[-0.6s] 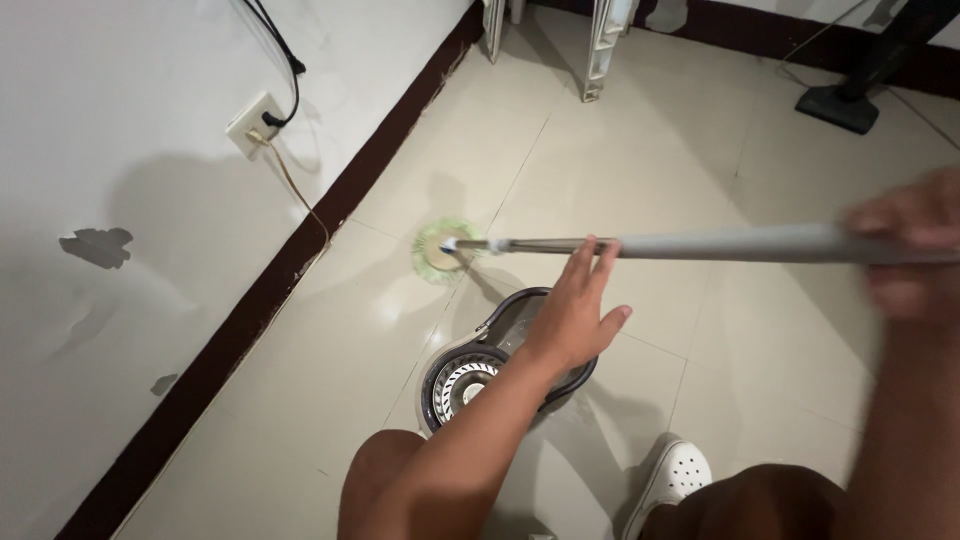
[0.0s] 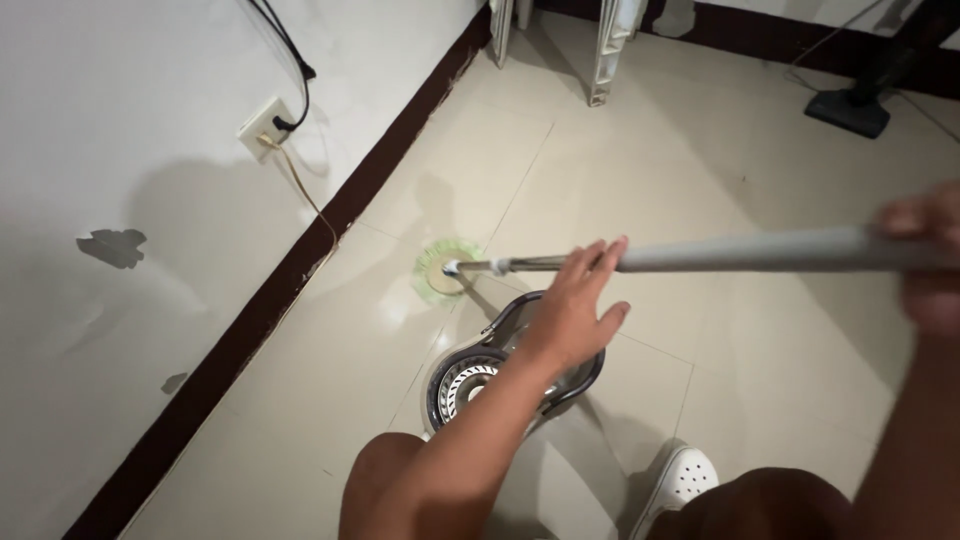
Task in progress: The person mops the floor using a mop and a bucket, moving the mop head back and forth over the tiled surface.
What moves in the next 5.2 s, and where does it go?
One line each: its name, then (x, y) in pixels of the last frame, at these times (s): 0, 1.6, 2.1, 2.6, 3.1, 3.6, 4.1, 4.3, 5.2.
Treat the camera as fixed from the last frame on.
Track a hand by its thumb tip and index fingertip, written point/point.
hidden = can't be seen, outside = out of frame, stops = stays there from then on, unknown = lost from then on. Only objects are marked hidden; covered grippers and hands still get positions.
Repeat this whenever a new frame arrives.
spin mop with grey handle and green head: (618, 260) (613, 236) (564, 239) (517, 241) (623, 253) (540, 241) (584, 243) (537, 233) (571, 225)
left hand: (623, 307)/(617, 237) (626, 281)/(603, 227) (602, 291)/(553, 224) (581, 275)/(528, 230) (636, 297)/(621, 230) (587, 281)/(539, 221) (628, 293)/(576, 225) (594, 281)/(529, 224) (613, 298)/(577, 219)
right hand: outside/(938, 221) outside/(907, 222) (808, 205)/(763, 246) (723, 234)/(699, 266) outside/(886, 219) (761, 214)/(731, 249) (822, 219)/(785, 265) (761, 216)/(735, 265) (839, 202)/(783, 251)

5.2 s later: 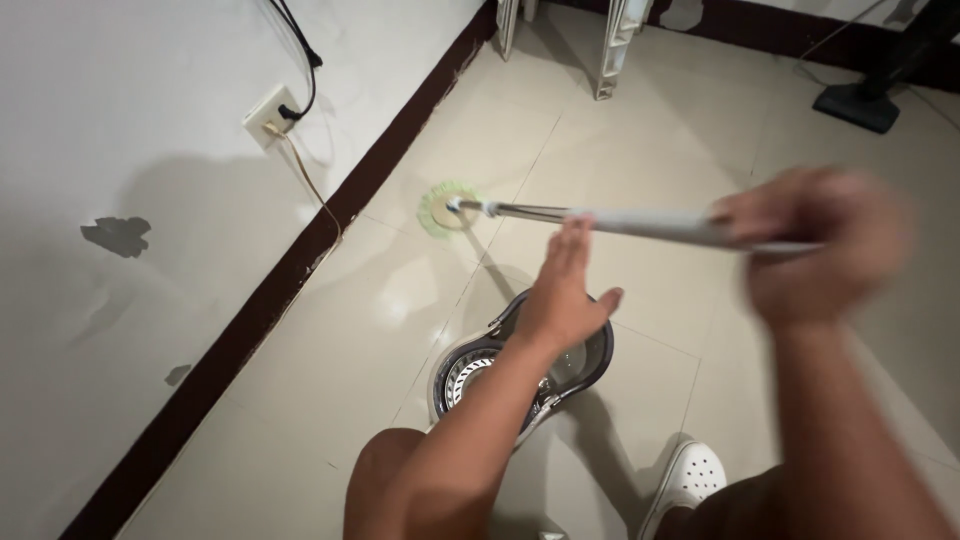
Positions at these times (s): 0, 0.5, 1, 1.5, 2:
spin mop with grey handle and green head: (579, 219) (541, 214) (622, 229) (528, 209) (591, 219)
left hand: (619, 294)/(584, 213) (633, 285)/(582, 210) (629, 305)/(610, 224) (620, 294)/(592, 210) (632, 296)/(601, 214)
right hand: (857, 198)/(797, 248) (728, 227)/(688, 252) (949, 219)/(903, 244) (697, 210)/(673, 240) (891, 199)/(830, 253)

